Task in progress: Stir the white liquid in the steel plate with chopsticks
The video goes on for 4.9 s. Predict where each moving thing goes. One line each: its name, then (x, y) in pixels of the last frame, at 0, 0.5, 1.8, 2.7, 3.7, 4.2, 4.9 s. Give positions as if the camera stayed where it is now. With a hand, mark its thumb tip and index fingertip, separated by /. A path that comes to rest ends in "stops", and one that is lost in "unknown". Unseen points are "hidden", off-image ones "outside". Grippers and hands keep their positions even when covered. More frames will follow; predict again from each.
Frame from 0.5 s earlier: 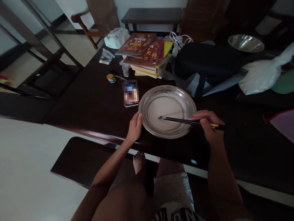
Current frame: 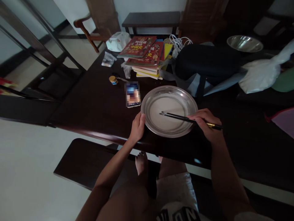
pair of black chopsticks with gold bands: (192, 120) (198, 120) (191, 122) (196, 120) (192, 122) (197, 120) (197, 121)
right hand: (195, 118)/(189, 120) (203, 114)/(195, 116) (195, 119)/(189, 119) (200, 117)/(192, 118) (196, 119)/(189, 119) (200, 117)/(192, 117) (199, 118)/(192, 117)

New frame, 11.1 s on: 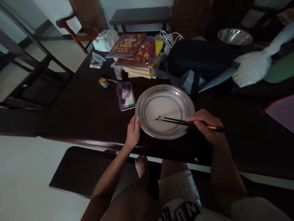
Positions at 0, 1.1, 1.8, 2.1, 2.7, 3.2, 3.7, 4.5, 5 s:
pair of black chopsticks with gold bands: (190, 123) (191, 122) (189, 123) (190, 125) (196, 124) (191, 125) (195, 123) (196, 124) (193, 126)
right hand: (194, 121)/(187, 121) (194, 121)/(187, 120) (193, 122)/(186, 121) (194, 122)/(187, 121) (201, 118)/(194, 117) (195, 121)/(188, 121) (197, 119)/(190, 118) (201, 119)/(193, 118) (197, 120)/(190, 120)

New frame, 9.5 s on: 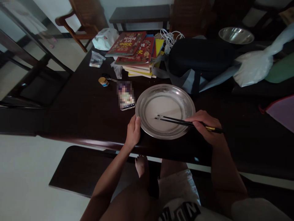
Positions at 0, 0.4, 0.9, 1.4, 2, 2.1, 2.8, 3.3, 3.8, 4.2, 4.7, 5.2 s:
pair of black chopsticks with gold bands: (189, 123) (190, 123) (196, 123) (193, 126) (196, 122) (196, 125) (197, 123) (192, 124) (193, 121) (195, 122) (197, 126) (193, 125)
right hand: (193, 122)/(186, 121) (193, 121)/(186, 121) (200, 118)/(192, 118) (197, 120)/(190, 121) (199, 118)/(192, 118) (202, 118)/(193, 119) (200, 118)/(193, 118) (197, 120)/(189, 120) (196, 120)/(189, 120) (197, 119)/(190, 119) (200, 120)/(193, 120) (196, 122)/(189, 123)

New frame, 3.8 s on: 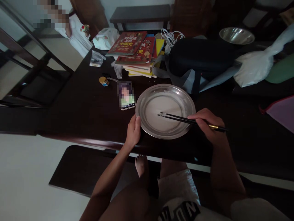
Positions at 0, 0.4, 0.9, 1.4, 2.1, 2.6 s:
pair of black chopsticks with gold bands: (193, 122) (195, 122) (196, 126) (192, 125) (194, 125) (207, 115)
left hand: (139, 116)/(144, 113) (138, 116)/(143, 113) (137, 116)/(142, 113) (138, 118)/(143, 113) (139, 119)/(141, 112) (142, 120)/(140, 129)
right hand: (196, 120)/(188, 120) (197, 119)/(190, 119) (199, 120)/(192, 120) (195, 122)/(188, 123) (197, 121)/(190, 124) (208, 106)/(199, 110)

